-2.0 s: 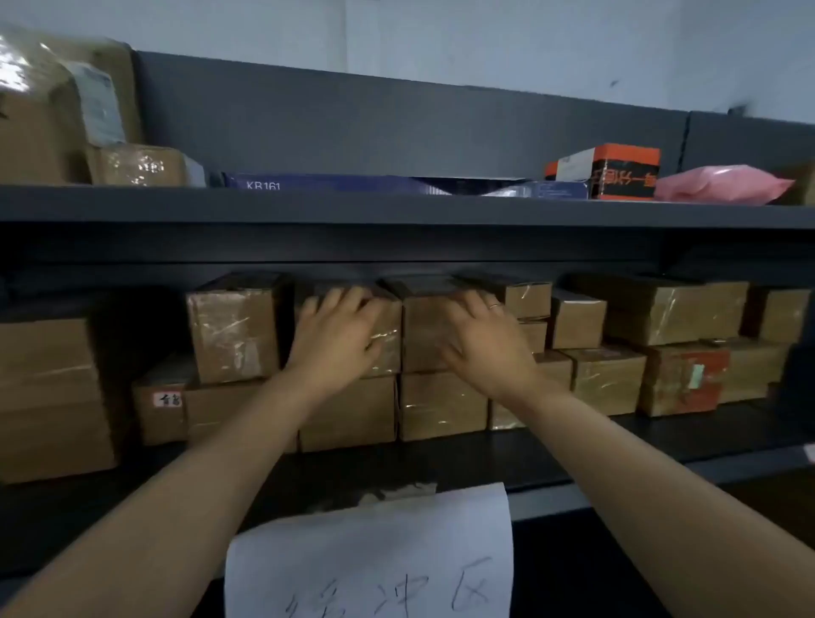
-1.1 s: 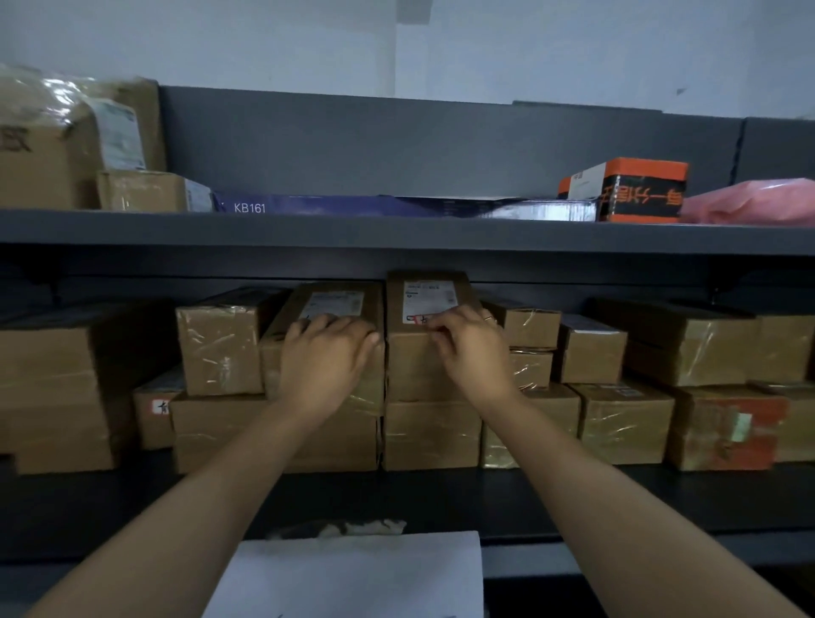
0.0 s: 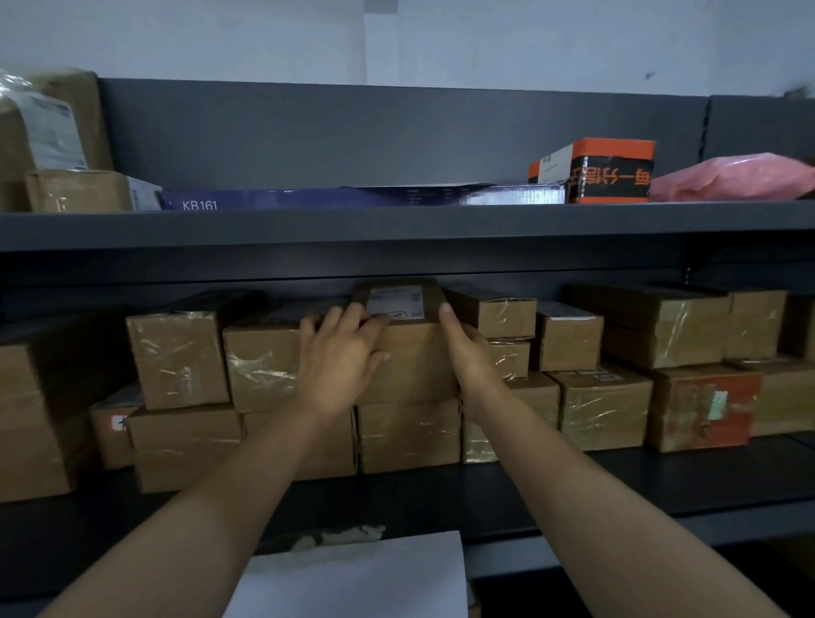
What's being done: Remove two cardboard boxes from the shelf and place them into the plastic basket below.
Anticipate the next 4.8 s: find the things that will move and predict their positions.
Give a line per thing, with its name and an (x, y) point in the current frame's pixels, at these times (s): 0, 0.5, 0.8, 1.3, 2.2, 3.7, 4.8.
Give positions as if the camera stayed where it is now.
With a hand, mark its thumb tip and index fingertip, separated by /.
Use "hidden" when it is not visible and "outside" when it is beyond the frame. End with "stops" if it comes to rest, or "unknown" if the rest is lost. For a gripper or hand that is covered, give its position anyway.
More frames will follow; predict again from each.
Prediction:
brown cardboard box with white label: (405, 340) (408, 337) (400, 340) (404, 359) (587, 476) hidden outside
brown cardboard box marked 1-6: (287, 356) (285, 359) (290, 359) (281, 342) (380, 459) outside hidden
left hand: (381, 361)/(377, 320) (389, 361)/(378, 330) (337, 347)/(311, 318) (266, 354)/(236, 338) (341, 495)/(302, 454) outside unknown
right hand: (441, 302)/(446, 320) (426, 320)/(433, 332) (431, 317)/(437, 323) (439, 336)/(433, 348) (685, 513)/(672, 514) unknown

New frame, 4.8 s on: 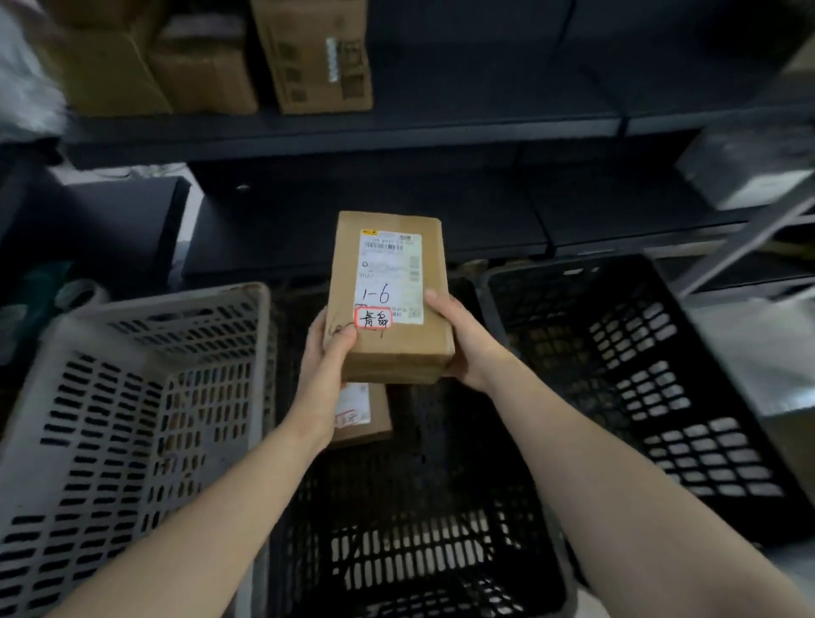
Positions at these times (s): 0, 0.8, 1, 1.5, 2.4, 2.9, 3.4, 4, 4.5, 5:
brown cardboard box marked 1-6: (388, 296) (544, 359) (535, 373) (539, 368) (577, 367) hidden hidden hidden hidden hidden
left hand: (355, 323)/(343, 300) (468, 345)/(473, 342) (462, 364)/(466, 357) (465, 392)/(466, 383) (431, 435)/(425, 414) unknown
right hand: (424, 288)/(417, 293) (552, 354)/(556, 347) (543, 365)/(541, 351) (533, 404)/(531, 373) (493, 379)/(479, 353) unknown

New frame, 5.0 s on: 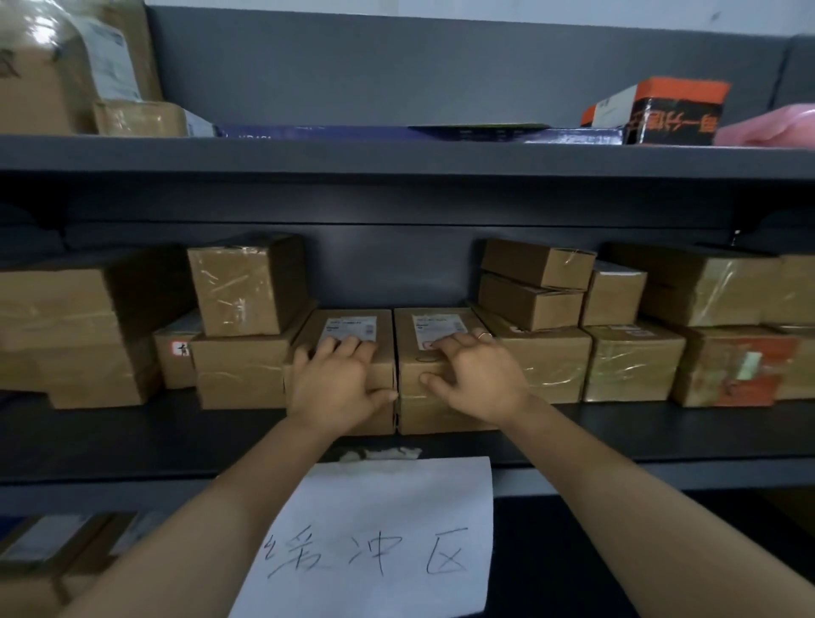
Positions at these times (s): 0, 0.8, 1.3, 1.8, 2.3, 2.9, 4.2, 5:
brown cardboard box with white label and pen scribble: (439, 366) (454, 379) (452, 381) (446, 380) (478, 397) outside hidden hidden
brown cardboard box marked 1-6: (344, 367) (339, 388) (342, 391) (317, 379) (287, 396) hidden hidden outside
left hand: (399, 383)/(377, 335) (425, 404)/(413, 363) (366, 355)/(344, 333) (321, 353)/(256, 339) (296, 367)/(232, 332) outside/(645, 565) unknown
right hand: (421, 371)/(433, 342) (485, 346)/(481, 373) (477, 355)/(471, 370) (489, 376)/(476, 384) (548, 420)/(530, 429) outside unknown

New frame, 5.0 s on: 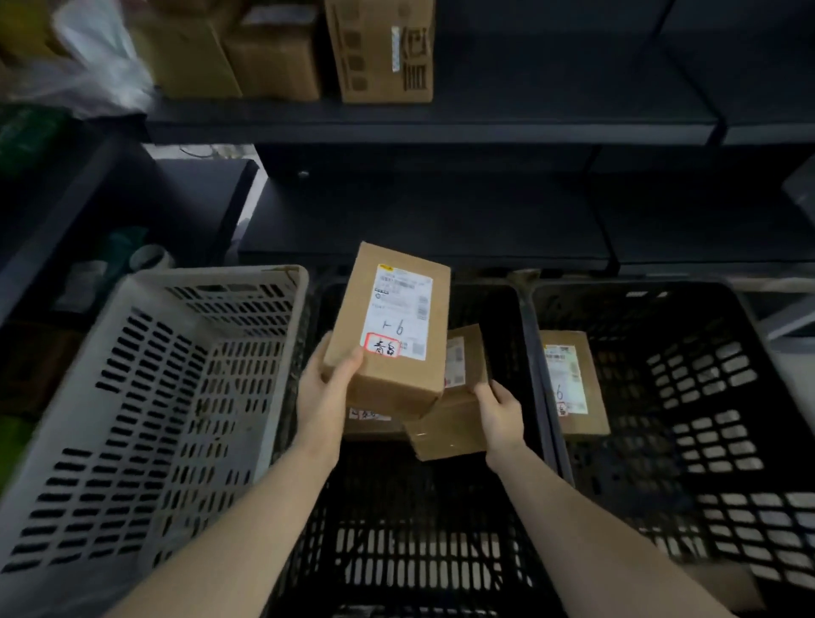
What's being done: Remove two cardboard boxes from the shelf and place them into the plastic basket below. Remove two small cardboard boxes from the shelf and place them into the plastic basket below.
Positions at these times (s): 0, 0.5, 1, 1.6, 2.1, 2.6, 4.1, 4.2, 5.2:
brown cardboard box marked 1-6: (391, 329) (392, 365) (485, 298) (663, 385) (627, 378) (645, 410) stops
left hand: (364, 348)/(341, 333) (372, 381)/(355, 365) (452, 333)/(437, 316) (636, 416)/(616, 378) (605, 436)/(595, 401) (575, 499)/(559, 454) unknown
right hand: (475, 380)/(484, 382) (469, 402)/(478, 391) (521, 318)/(530, 290) (693, 393)/(699, 378) (647, 403)/(666, 376) (591, 465)/(583, 419) unknown

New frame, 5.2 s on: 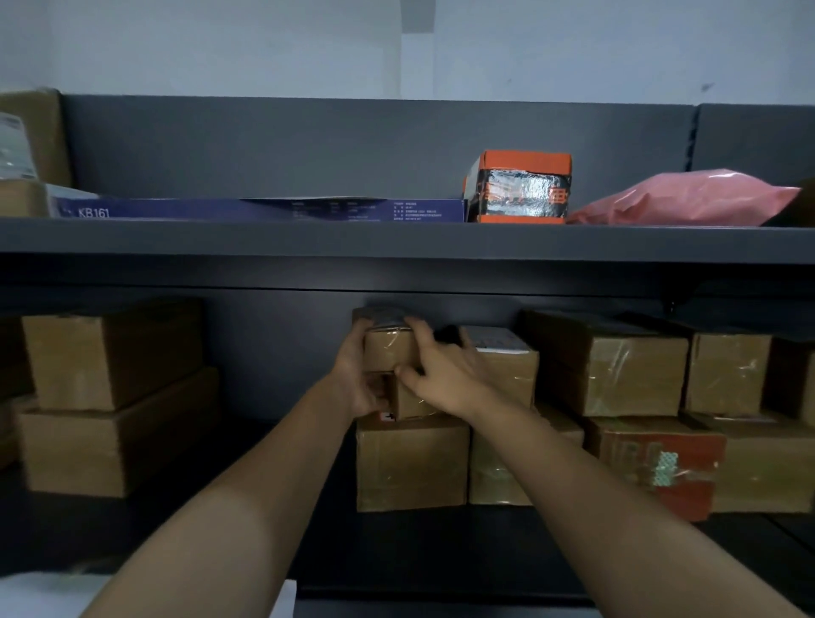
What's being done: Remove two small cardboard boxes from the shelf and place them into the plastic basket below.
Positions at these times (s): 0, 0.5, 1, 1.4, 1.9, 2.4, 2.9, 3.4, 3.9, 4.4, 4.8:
small cardboard box with label marked 7: (386, 340) (336, 361) (315, 359) (290, 388) (521, 476) hidden hidden hidden hidden hidden hidden
small cardboard box with white label: (413, 395) (416, 381) (395, 385) (397, 370) (676, 504) hidden hidden hidden hidden hidden hidden
left hand: (382, 317)/(410, 345) (321, 356)/(328, 365) (298, 380)/(304, 359) (267, 414)/(259, 385) (478, 491)/(476, 452) unknown
right hand: (399, 359)/(408, 306) (387, 365)/(409, 357) (388, 368)/(406, 351) (394, 408)/(416, 376) (661, 564)/(696, 493) unknown

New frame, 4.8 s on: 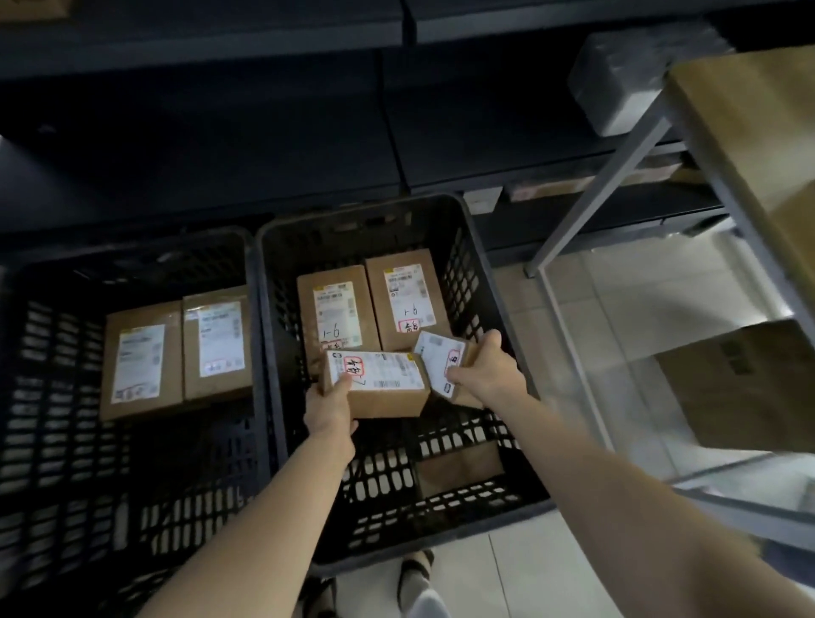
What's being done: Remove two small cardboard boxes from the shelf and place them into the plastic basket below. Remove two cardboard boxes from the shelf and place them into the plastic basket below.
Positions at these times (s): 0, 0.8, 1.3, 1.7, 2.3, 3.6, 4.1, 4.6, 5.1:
small cardboard box with label marked 7: (376, 382) (376, 437) (374, 426) (382, 423) (429, 429) (428, 434) (428, 434) hidden hidden
small cardboard box with white label: (448, 367) (430, 391) (431, 370) (436, 369) (434, 371) (434, 371) hidden hidden hidden
left hand: (353, 374)/(332, 378) (363, 427)/(337, 417) (355, 416)/(338, 408) (361, 412)/(350, 407) (407, 414)/(392, 402) (367, 421)/(366, 412) (37, 596)/(34, 601) unknown
right hand: (447, 373)/(479, 347) (445, 389)/(451, 360) (451, 399)/(432, 348) (443, 400)/(435, 355) (465, 390)/(467, 390) (406, 422)/(405, 408) (142, 514)/(160, 465) unknown

